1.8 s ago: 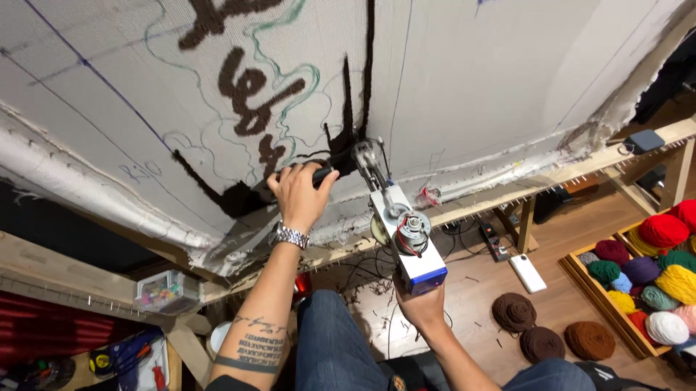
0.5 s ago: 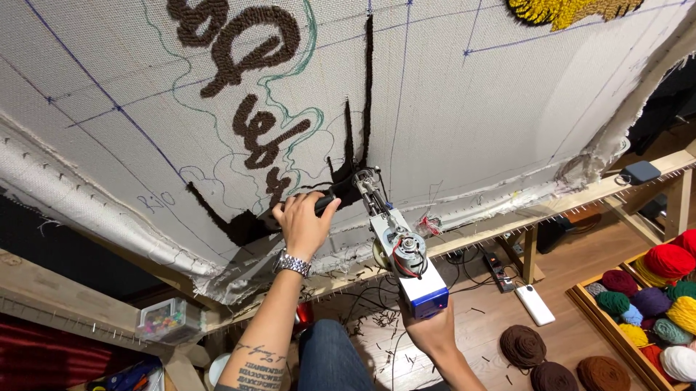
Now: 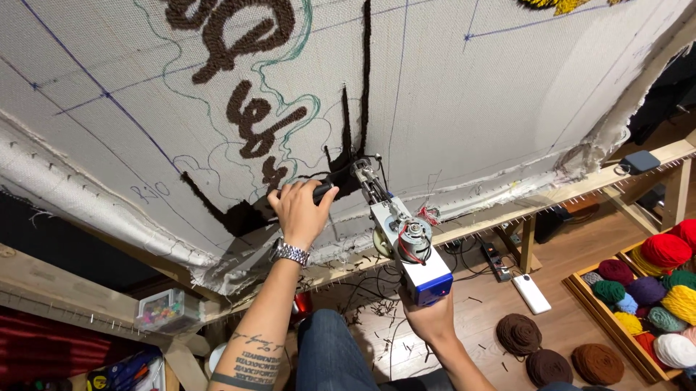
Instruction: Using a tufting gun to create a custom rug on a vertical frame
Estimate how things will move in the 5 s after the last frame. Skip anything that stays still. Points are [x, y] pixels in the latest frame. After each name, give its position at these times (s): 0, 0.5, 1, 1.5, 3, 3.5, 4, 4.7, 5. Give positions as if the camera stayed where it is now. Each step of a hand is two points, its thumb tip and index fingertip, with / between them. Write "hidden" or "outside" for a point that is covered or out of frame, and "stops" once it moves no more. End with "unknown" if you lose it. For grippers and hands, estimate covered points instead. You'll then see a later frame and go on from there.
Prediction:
white and blue tufting gun: [405, 236] [407, 237] [405, 232] [403, 235] [400, 232] [401, 228] [402, 223] [402, 218] [402, 214]
left hand: [334, 190]/[321, 191] [336, 187]/[320, 185] [334, 181]/[318, 180] [331, 176]/[315, 175] [328, 171]/[310, 174] [327, 164]/[309, 165] [324, 157]/[305, 158] [321, 147]/[301, 145] [319, 145]/[297, 140]
right hand: [398, 293]/[411, 270] [401, 292]/[417, 263] [399, 290]/[416, 261] [394, 289]/[407, 269] [390, 290]/[404, 269] [390, 288]/[400, 270] [390, 283]/[402, 266] [388, 280]/[399, 264] [389, 276]/[400, 262]

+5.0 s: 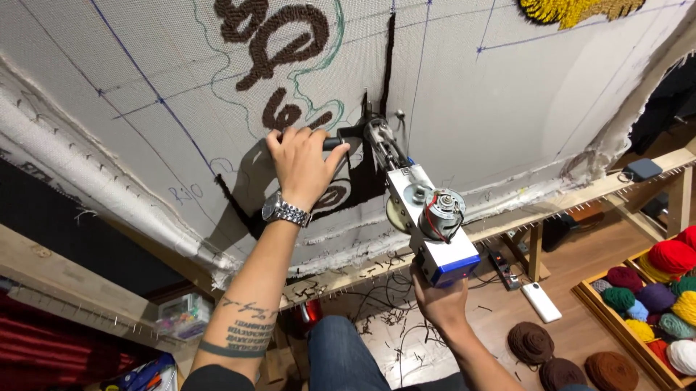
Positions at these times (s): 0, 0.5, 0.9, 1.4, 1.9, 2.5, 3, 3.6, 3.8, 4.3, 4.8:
white and blue tufting gun: [425, 210] [426, 204] [427, 196] [432, 190] [449, 193] [501, 238] [511, 253] [516, 259] [516, 259] [524, 263] [530, 265]
left hand: [350, 146]/[328, 142] [350, 136]/[327, 134] [350, 130]/[325, 125] [346, 125]/[324, 121] [356, 134]/[333, 132] [434, 217]/[433, 209] [384, 209]/[385, 208] [401, 205]/[403, 202] [410, 208]/[405, 216] [413, 115]/[418, 131] [422, 138]/[411, 135]
right hand: [412, 270]/[422, 257] [409, 271]/[423, 246] [413, 266]/[428, 241] [407, 258]/[430, 245] [421, 262]/[445, 243] [503, 308]/[508, 290] [512, 323]/[535, 295] [514, 330]/[560, 315] [514, 329]/[552, 310] [519, 330]/[530, 307] [524, 329]/[526, 311]

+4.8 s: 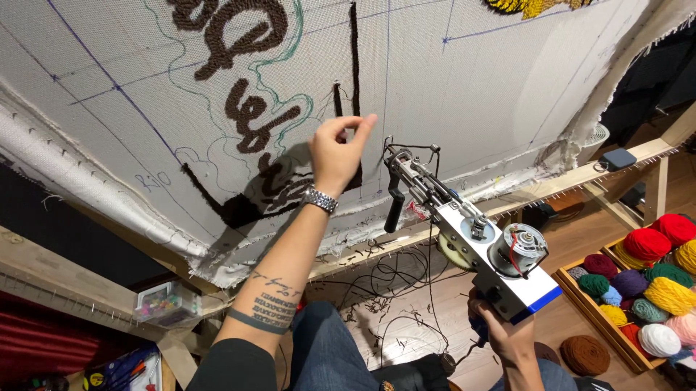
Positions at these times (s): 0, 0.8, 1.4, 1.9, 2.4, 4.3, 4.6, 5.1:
white and blue tufting gun: [485, 244] [484, 243] [494, 242] [471, 222] [424, 229] [463, 109] [472, 83] outside
left hand: [373, 121]/[366, 118] [333, 78]/[331, 77] [378, 155]/[364, 154] [416, 226]/[408, 216] [376, 238]/[376, 227] [394, 108]/[391, 113] [375, 89]/[378, 91] [394, 27]/[391, 42]
right hand: [476, 305]/[480, 289] [476, 305]/[484, 288] [484, 304]/[485, 294] [498, 285]/[512, 254] [470, 267]/[453, 263] outside outside [583, 38]/[590, 16]

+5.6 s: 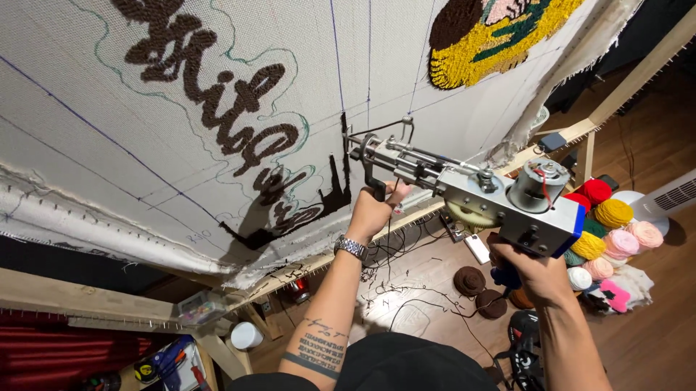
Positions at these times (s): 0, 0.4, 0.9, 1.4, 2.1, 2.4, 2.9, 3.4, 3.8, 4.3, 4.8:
white and blue tufting gun: [487, 199] [498, 187] [496, 181] [474, 183] [464, 186] [459, 185] [455, 184] [452, 180] [436, 180] [403, 196] [402, 191]
left hand: [408, 188]/[407, 190] [414, 185]/[412, 184] [418, 173]/[412, 171] [412, 176]/[405, 172] [404, 175]/[394, 170] [405, 173]/[396, 167] [403, 173]/[393, 165] [401, 170]/[390, 164] [392, 166]/[380, 161] [340, 149]/[322, 160] [326, 147]/[317, 157]
right hand: [493, 249]/[501, 243] [488, 241]/[498, 245] [488, 227]/[501, 232] [476, 238]/[485, 237] [468, 239]/[480, 240] [465, 238]/[480, 236] [457, 238]/[478, 227] [453, 234]/[479, 216] [433, 234]/[463, 209] [401, 251]/[403, 223] [388, 243]/[401, 230]

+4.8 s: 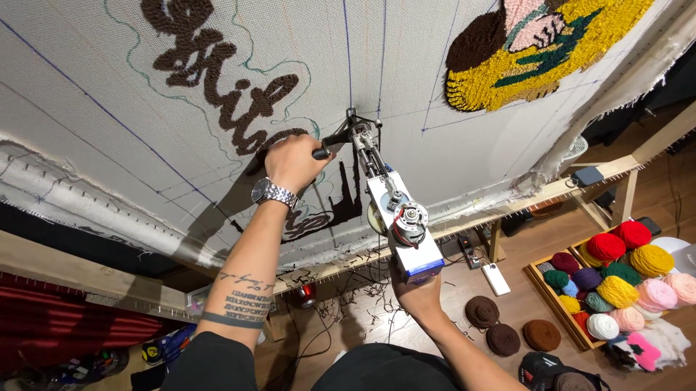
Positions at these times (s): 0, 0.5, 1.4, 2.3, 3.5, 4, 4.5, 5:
white and blue tufting gun: [399, 212] [395, 211] [397, 206] [400, 203] [402, 195] [403, 195] [404, 189] [406, 185]
left hand: [329, 161]/[320, 169] [325, 155]/[318, 158] [330, 151]/[314, 142] [329, 146]/[314, 136] [326, 141]/[313, 130] [326, 136]/[314, 130] [324, 132]/[309, 118] [320, 125]/[312, 119]
right hand: [379, 263]/[394, 252] [379, 263]/[390, 249] [391, 264]/[393, 247] [388, 270]/[393, 248] [391, 260]/[397, 243] stops

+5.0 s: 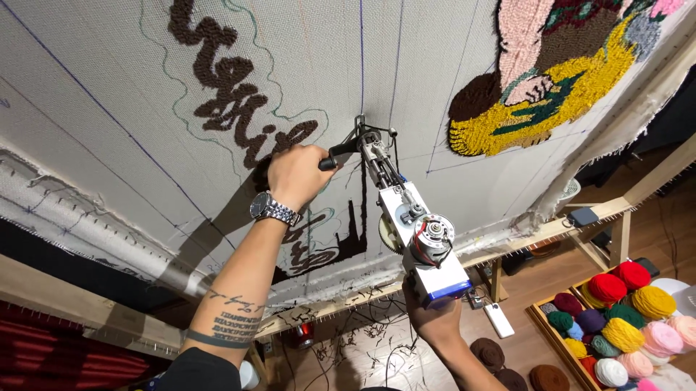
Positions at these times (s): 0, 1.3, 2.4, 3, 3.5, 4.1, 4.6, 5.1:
white and blue tufting gun: [416, 225] [420, 214] [425, 202] [428, 189] [432, 185] [436, 173] [444, 160] [450, 148]
left hand: [337, 169]/[329, 163] [338, 157]/[327, 153] [334, 139]/[320, 149] [337, 125]/[319, 136] [341, 117]/[316, 123] [335, 105]/[314, 109] [323, 103]/[321, 85] [316, 90]/[314, 74]
right hand: [403, 293]/[404, 280] [410, 278]/[415, 268] [416, 267]/[419, 254] [422, 257]/[424, 250] [421, 253]/[430, 238] [426, 244]/[432, 222] [421, 239]/[425, 230] [433, 237]/[431, 216]

